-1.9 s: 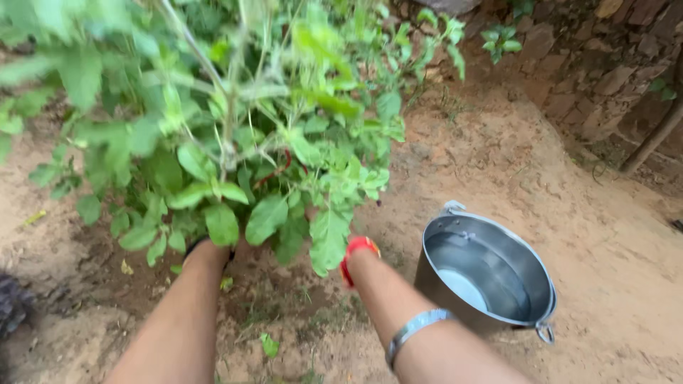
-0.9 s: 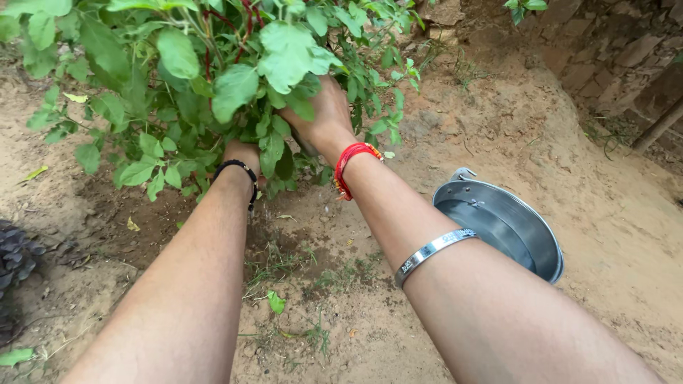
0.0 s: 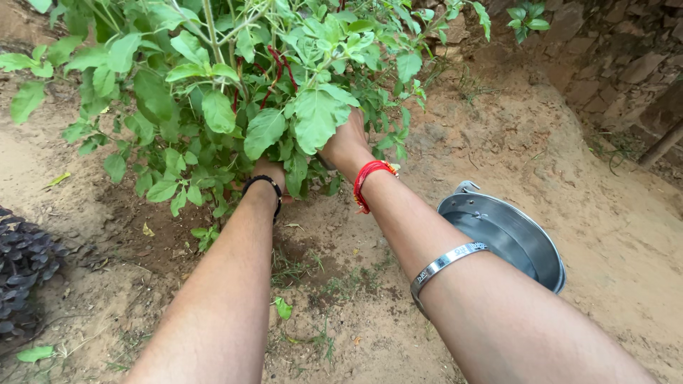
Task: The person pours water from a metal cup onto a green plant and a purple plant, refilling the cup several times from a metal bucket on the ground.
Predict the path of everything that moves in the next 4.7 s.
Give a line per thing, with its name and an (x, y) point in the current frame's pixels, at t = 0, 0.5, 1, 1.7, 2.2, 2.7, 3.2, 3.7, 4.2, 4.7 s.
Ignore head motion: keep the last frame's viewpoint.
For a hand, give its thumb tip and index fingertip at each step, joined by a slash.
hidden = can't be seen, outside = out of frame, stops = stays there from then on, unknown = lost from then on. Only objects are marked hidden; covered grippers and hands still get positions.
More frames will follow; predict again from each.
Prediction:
steel cup: (324, 161) (347, 171) (366, 179) outside outside outside outside outside outside outside
left hand: (307, 154)/(296, 155) (299, 140)/(295, 141) (305, 129)/(312, 126) (327, 49)/(313, 58) (325, 64)/(321, 67) (316, 75)/(315, 80) (316, 90)/(302, 81) (299, 86)/(281, 72) (307, 95)/(297, 93) (295, 94)/(288, 86)
right hand: (308, 123)/(318, 106) (309, 134)/(311, 103) (354, 140)/(355, 120) (362, 6)/outside (333, 1)/outside (329, 11)/outside (341, 11)/outside (339, 25)/outside (334, 30)/outside (328, 23)/outside

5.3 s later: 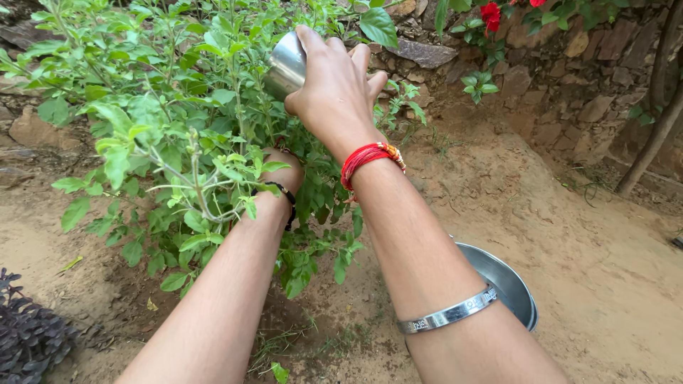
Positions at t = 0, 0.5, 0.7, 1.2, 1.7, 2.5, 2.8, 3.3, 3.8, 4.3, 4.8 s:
left hand: (289, 167)/(286, 158) (288, 157)/(273, 144) (290, 172)/(271, 139) (278, 161)/(271, 143) (276, 165)/(264, 149) (271, 176)/(268, 144) (272, 178)/(270, 144) (272, 180)/(270, 144) stops
right hand: (296, 108)/(303, 28) (293, 111)/(301, 28) (293, 110)/(300, 32) (298, 107)/(291, 38) (287, 105)/(296, 25) (302, 103)/(291, 27) stops

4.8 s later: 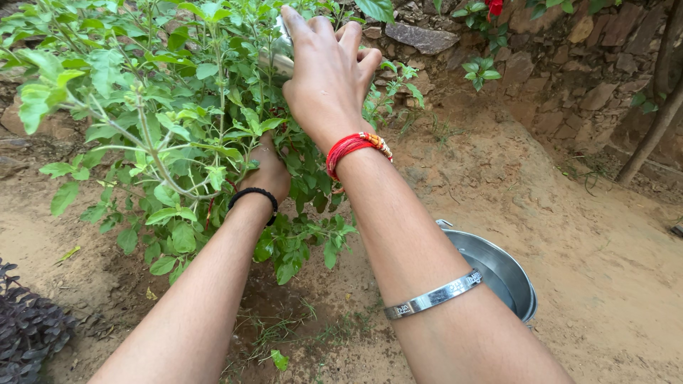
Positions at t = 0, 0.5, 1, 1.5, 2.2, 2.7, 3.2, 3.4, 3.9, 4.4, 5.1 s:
steel cup: (284, 50) (285, 52) (283, 52) (284, 51) (284, 51) (286, 52) (286, 54) (286, 54) (286, 54) (289, 56) (308, 61)
right hand: (307, 86)/(288, 7) (309, 88)/(289, 10) (308, 87)/(287, 10) (310, 83)/(287, 10) (312, 82)/(287, 9) (316, 78)/(287, 11) (315, 78)/(287, 13) (316, 77)/(287, 12) stops

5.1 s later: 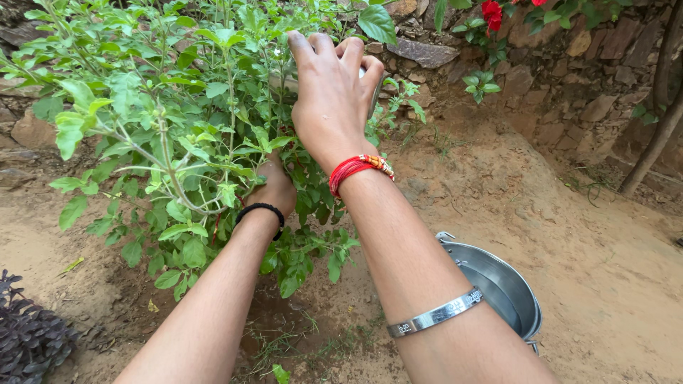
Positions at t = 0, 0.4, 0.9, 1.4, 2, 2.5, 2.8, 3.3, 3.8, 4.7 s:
steel cup: (309, 79) (320, 81) (320, 81) (321, 80) (341, 90) (442, 145) (470, 203) (450, 285) (444, 309) (437, 329)
left hand: (278, 180)/(273, 154) (273, 186)/(276, 159) (280, 184)/(278, 160) (280, 185)/(279, 162) (298, 189)/(291, 184) (446, 202)/(443, 192) (458, 210)/(448, 175) (449, 293)/(442, 270) (440, 313)/(428, 293) (425, 320)/(421, 311)
right hand: (321, 92)/(293, 34) (319, 92)/(291, 34) (320, 93)/(292, 35) (318, 90)/(291, 36) (329, 120)/(347, 64) (431, 152)/(455, 135) (462, 207)/(486, 198) (448, 277)/(463, 289) (440, 297)/(453, 296) (442, 320)/(451, 319)

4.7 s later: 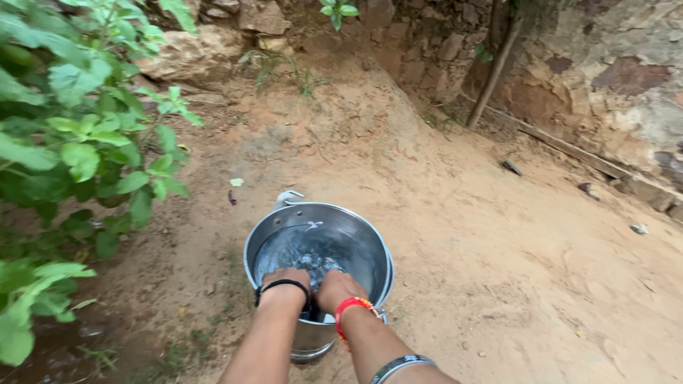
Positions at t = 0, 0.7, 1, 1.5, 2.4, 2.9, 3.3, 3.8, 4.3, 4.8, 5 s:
steel cup: (315, 303) (241, 213) (46, 235) outside outside outside outside outside outside outside outside
left hand: (301, 297)/(298, 285) (222, 219)/(215, 213) (23, 244)/(3, 225) outside outside outside unknown
right hand: (319, 293)/(330, 287) (245, 223)/(267, 215) (54, 244)/(94, 223) outside outside outside outside outside outside outside outside

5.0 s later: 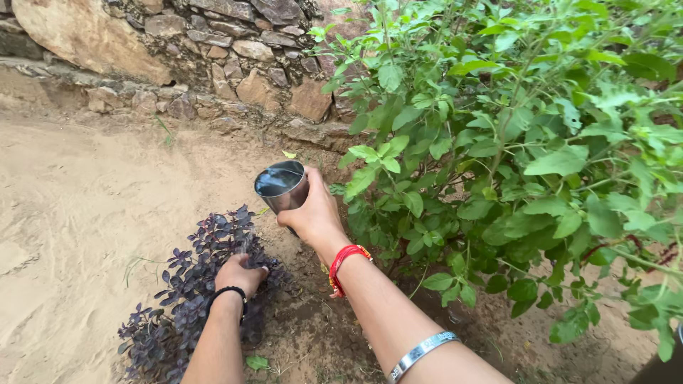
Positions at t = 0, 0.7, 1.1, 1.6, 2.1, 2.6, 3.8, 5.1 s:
steel cup: (285, 190) (274, 183) (278, 187) (278, 190) (281, 190) (281, 190) (290, 188) (567, 79)
left hand: (266, 270)/(243, 256) (255, 291)/(242, 280) (250, 277)/(239, 264) (259, 269)/(252, 271) (266, 267)/(259, 258) (273, 256)/(266, 255) (285, 260)/(285, 254) (477, 228)/(429, 179)
right hand: (279, 220)/(300, 170) (270, 214)/(288, 159) (274, 217)/(291, 164) (276, 221)/(293, 167) (279, 222)/(294, 167) (282, 222)/(295, 167) (289, 217)/(304, 166) (541, 77)/(580, 57)

